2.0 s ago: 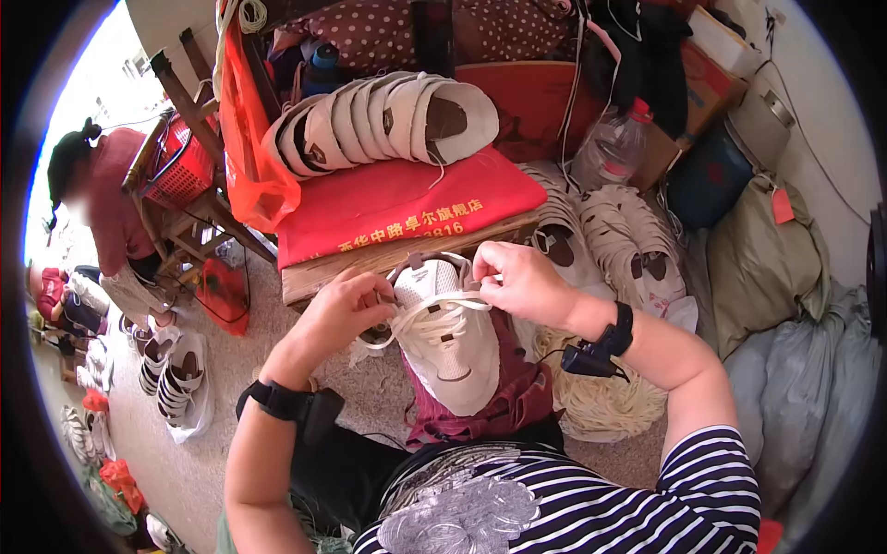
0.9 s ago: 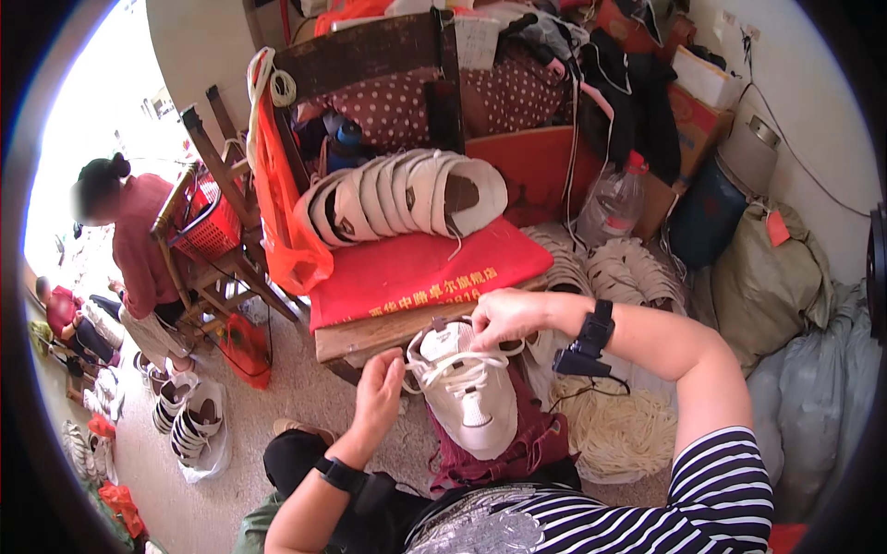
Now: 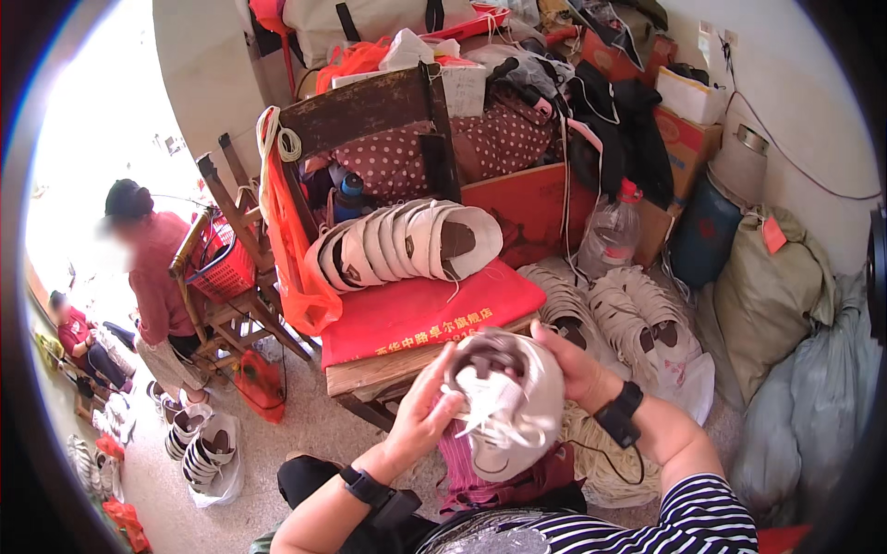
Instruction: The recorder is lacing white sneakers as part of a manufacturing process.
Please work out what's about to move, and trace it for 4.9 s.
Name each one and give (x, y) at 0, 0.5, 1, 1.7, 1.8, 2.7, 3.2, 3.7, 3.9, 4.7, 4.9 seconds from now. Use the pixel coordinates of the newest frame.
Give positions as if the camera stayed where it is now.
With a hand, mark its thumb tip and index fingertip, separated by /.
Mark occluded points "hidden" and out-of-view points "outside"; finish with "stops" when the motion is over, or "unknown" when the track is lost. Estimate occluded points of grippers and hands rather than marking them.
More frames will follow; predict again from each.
white sneaker upper: (506, 402) (553, 246) (503, 265) (490, 247) (486, 246) (479, 241) (479, 241) (479, 241) (479, 241) (471, 239) (467, 240)
stack of nested white sneaker uppers: (406, 244) (406, 244) (406, 244) (406, 244) (406, 244) (406, 244) (406, 244) (406, 244) (406, 244) (381, 252) (383, 253)
white bundling string: (455, 287) (455, 287) hidden hidden hidden (490, 274) (490, 290) (478, 260) (480, 262) hidden hidden
left hand: (459, 396)/(448, 349) (456, 313)/(452, 309) (463, 315)/(463, 304) (423, 334)/(421, 315) (427, 332)/(426, 313) (459, 296)/(465, 280) (465, 303)/(468, 293) (452, 303)/(463, 280) (449, 305)/(461, 282) (295, 310)/(283, 294) (309, 312)/(309, 310)
right hand: (537, 320)/(494, 346) (568, 239)/(532, 222) (470, 245)/(454, 270) (440, 230)/(429, 239) (440, 233)/(426, 240) (503, 280)/(503, 284) (514, 305)/(514, 309) (501, 262)/(500, 268) (508, 262)/(506, 269) (448, 261)/(444, 239) (452, 263)/(449, 242)

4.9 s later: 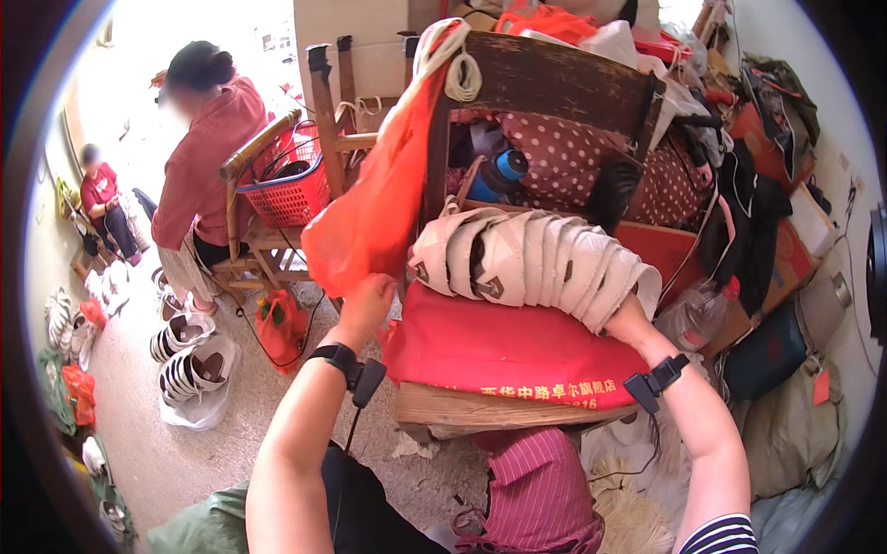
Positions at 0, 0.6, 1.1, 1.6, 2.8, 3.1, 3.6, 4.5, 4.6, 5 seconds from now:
white bundling string: hidden (412, 276) (368, 246) (375, 283) hidden hidden hidden hidden hidden hidden
left hand: (391, 284)/(389, 279) (404, 279)/(407, 280) (329, 239)/(338, 241) (339, 305)/(345, 310) (229, 473)/(234, 467) (244, 446)/(250, 441) (264, 553)/(267, 549) outside/(345, 547) outside/(346, 550) outside
right hand: (585, 304)/(587, 277) (590, 297)/(591, 273) (606, 289)/(608, 272) (662, 312)/(662, 315) unknown

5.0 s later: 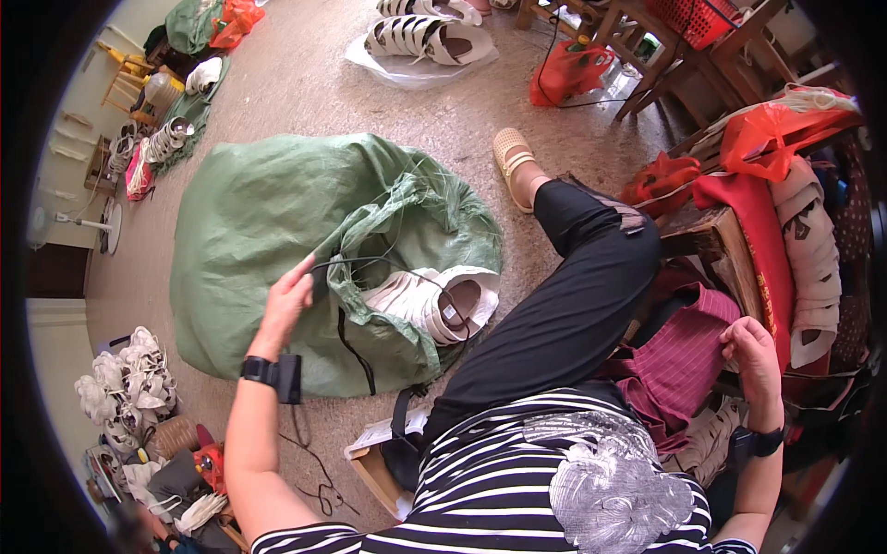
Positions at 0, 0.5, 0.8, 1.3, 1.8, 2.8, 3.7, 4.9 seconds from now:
white sneaker upper: (463, 302) (463, 302) (463, 302) (463, 302) (461, 304) (730, 218) (806, 279) (816, 316)
left hand: (313, 282)/(319, 267) (306, 483)/(299, 482) (380, 529)/(375, 527) (410, 493)/(401, 497) (440, 315)/(436, 312) (756, 177)/(742, 177) (779, 218)/(772, 245) (709, 227)/(718, 230)
right hand: (738, 324)/(734, 332) (733, 307)/(732, 320) (717, 291)/(718, 307) (714, 281)/(714, 298) (722, 303)/(721, 322) (718, 300)/(756, 258) (810, 329)/(810, 301) (845, 352)/(851, 319)

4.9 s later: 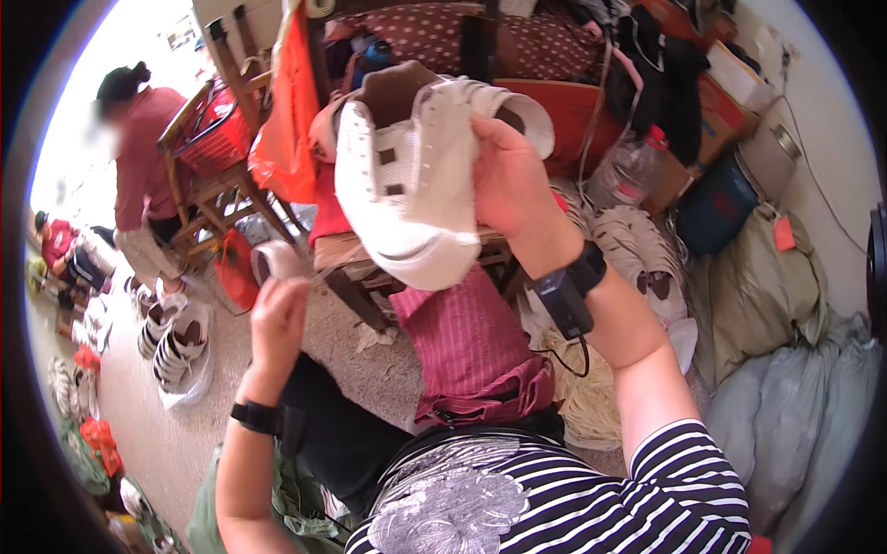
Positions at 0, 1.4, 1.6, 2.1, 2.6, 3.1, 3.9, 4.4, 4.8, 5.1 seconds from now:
white sneaker upper: (409, 177) (469, 296) (465, 286) (472, 307) (470, 306) (468, 304) (462, 294) stops
cream shoelace: hidden hidden hidden hidden hidden hidden (502, 331) (536, 305) (484, 330) (477, 316)
left hand: (300, 294)/(305, 287) (373, 348)/(366, 356) (394, 304)/(387, 282) (464, 293)/(427, 249) (450, 330)/(426, 279) (441, 346)/(441, 298) (502, 341)/(518, 311) (453, 345)/(456, 344) (466, 347)/(478, 336) (470, 320)/(490, 311)
right hand: (476, 117)/(432, 107) (497, 244)/(471, 249) (510, 245)/(486, 243) (467, 269)/(478, 230) (574, 275)/(563, 281) (577, 357)/(582, 352) (514, 332)/(511, 330) (551, 291)/(554, 290) (512, 301)/(512, 302) (492, 309)/(493, 307)

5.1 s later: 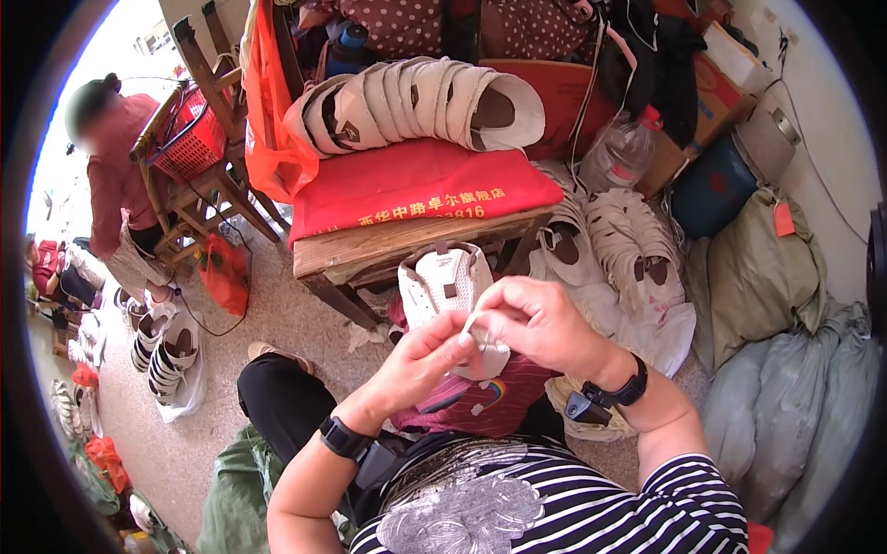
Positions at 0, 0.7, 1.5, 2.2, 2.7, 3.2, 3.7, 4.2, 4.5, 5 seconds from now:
cream shoelace: (471, 325) (458, 330) (463, 332) (455, 327) (434, 321) (439, 330) (485, 320) (467, 322) stops
left hand: (463, 331)/(485, 319) (442, 334)/(440, 324) (457, 348)/(455, 324) (459, 348)/(451, 329) (336, 315)/(339, 308) (161, 371)/(162, 366) (378, 324)/(382, 303) (429, 335)/(433, 343) (439, 337)/(438, 352) (442, 337)/(435, 340)
right hand: (487, 319)/(488, 316) (481, 328)/(476, 324) (477, 328)/(481, 317) (462, 325)/(468, 319) (488, 327)/(491, 320) (576, 306)/(577, 303) (681, 320)/(678, 315) (555, 274)/(549, 254) (495, 313)/(491, 317) (493, 309)/(487, 317)

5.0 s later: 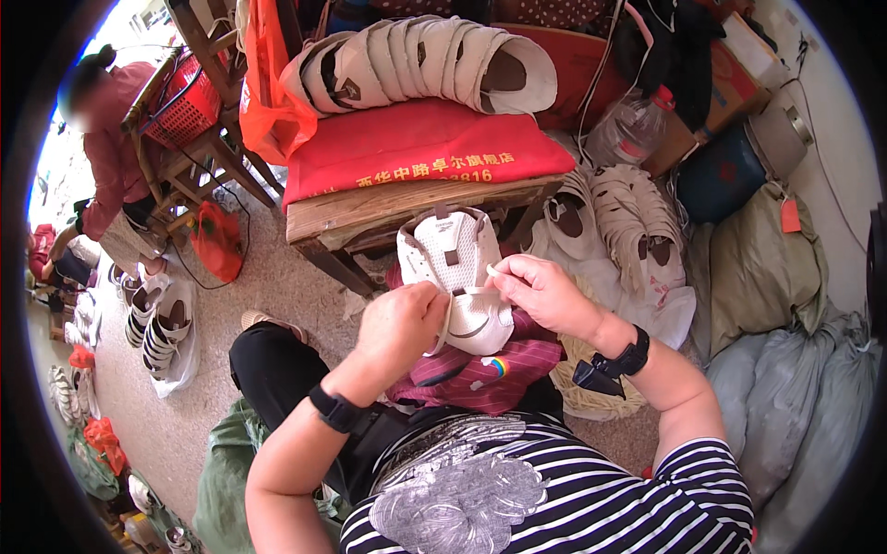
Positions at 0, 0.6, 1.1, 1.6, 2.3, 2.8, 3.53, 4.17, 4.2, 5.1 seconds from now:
cream shoelace: (466, 291) (463, 292) (461, 290) (463, 289) (468, 283) (453, 280) (431, 218) (414, 268) (420, 266) (373, 219)
left hand: (440, 307)/(433, 310) (427, 317)/(428, 295) (442, 287)/(433, 288) (441, 252)/(441, 254) (439, 261)/(441, 260) (442, 262)/(439, 259) (436, 267)/(455, 255) (357, 215)/(412, 253) (358, 212)/(412, 248) (110, 159)/(177, 279)
right hand: (496, 280)/(489, 287) (487, 294)/(487, 303) (478, 289)/(486, 296) (497, 294)/(478, 270) (461, 229)/(468, 240) (474, 282)/(464, 276) (426, 42)/(418, 50) (471, 283)/(469, 275) (469, 302)/(465, 294) (445, 341)/(442, 318)

